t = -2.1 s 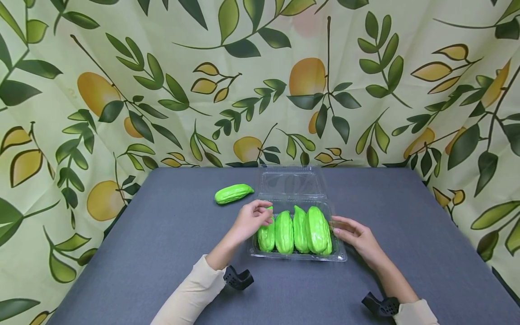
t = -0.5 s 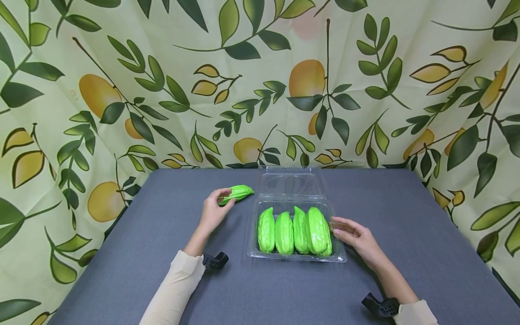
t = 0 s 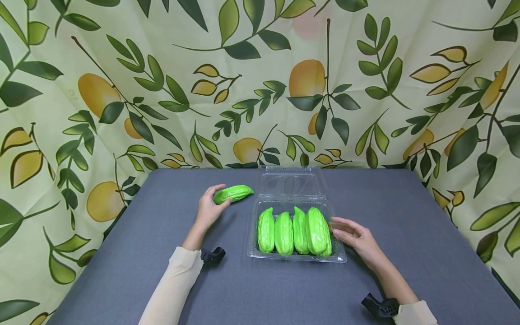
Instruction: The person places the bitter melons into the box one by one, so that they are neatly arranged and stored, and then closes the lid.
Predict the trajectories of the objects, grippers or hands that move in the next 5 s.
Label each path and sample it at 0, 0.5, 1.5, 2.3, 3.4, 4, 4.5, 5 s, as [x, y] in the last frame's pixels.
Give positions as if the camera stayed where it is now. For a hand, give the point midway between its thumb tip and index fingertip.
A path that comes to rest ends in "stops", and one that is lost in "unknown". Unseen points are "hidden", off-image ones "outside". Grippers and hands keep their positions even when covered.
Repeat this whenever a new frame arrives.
green bitter melon: [233, 194] [233, 194] [235, 194] [233, 195] [233, 198] [237, 201] [240, 203] [243, 205]
left hand: [230, 193] [229, 193] [232, 196] [230, 197] [230, 199] [233, 200] [236, 204] [240, 206]

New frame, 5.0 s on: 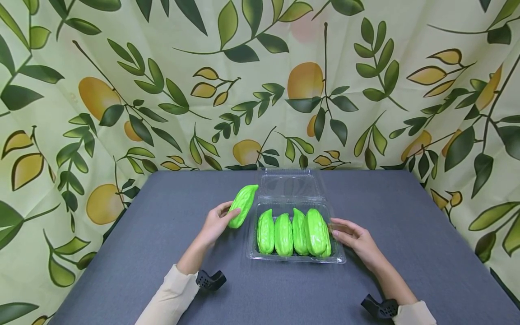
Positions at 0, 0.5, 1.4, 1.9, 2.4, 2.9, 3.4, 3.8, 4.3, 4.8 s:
green bitter melon: [242, 206] [245, 209] [250, 213] [257, 215] [263, 218] [269, 222] [271, 226] [274, 227] [271, 226] [267, 226]
left hand: [239, 207] [242, 212] [248, 215] [256, 218] [260, 221] [267, 222] [271, 222] [274, 223] [270, 224] [261, 223]
right hand: [336, 229] [336, 228] [336, 228] [336, 228] [336, 228] [336, 228] [336, 228] [336, 228] [332, 228] [326, 224]

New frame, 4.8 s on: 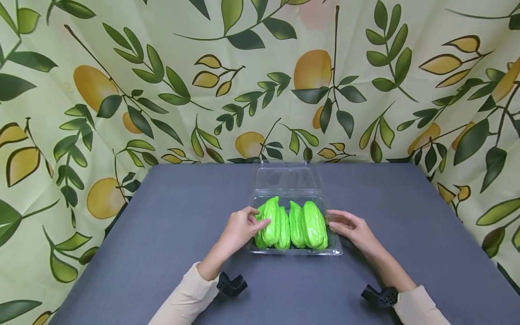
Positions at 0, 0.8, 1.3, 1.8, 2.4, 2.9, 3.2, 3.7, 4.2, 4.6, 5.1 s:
left hand: [267, 219] [240, 184] [245, 180] [254, 184] [255, 184] [253, 182] [253, 180] [253, 180] [252, 174] [251, 167] [251, 166]
right hand: [332, 220] [334, 184] [328, 178] [324, 183] [325, 182] [327, 182] [328, 180] [327, 180] [328, 179] [329, 179] [331, 176]

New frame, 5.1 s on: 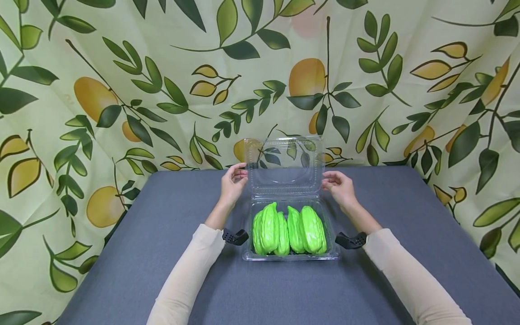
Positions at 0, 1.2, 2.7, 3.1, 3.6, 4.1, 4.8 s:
clear plastic clamshell box: [288, 209] [289, 212] [291, 221] [291, 223] stops
left hand: [248, 172] [246, 177] [245, 196] [246, 199] [244, 203] [245, 211] [248, 225]
right hand: [328, 179] [329, 181] [333, 196] [336, 197] [344, 197] [343, 207] [340, 221]

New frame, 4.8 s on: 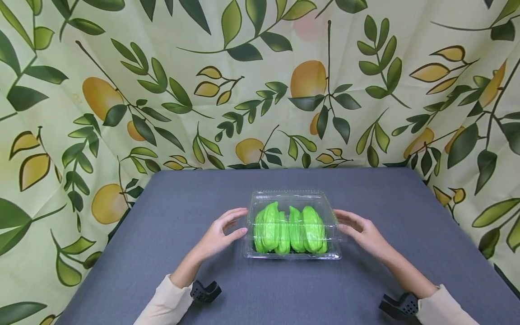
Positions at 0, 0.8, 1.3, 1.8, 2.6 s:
green bitter melon: [271, 227] [271, 227] [271, 227] [269, 222] [264, 212]
clear plastic clamshell box: [292, 225] [292, 227] [291, 226] [290, 223] [283, 212]
left hand: [249, 222] [251, 233] [251, 236] [249, 243] [247, 239]
right hand: [340, 219] [339, 233] [340, 237] [338, 255] [326, 239]

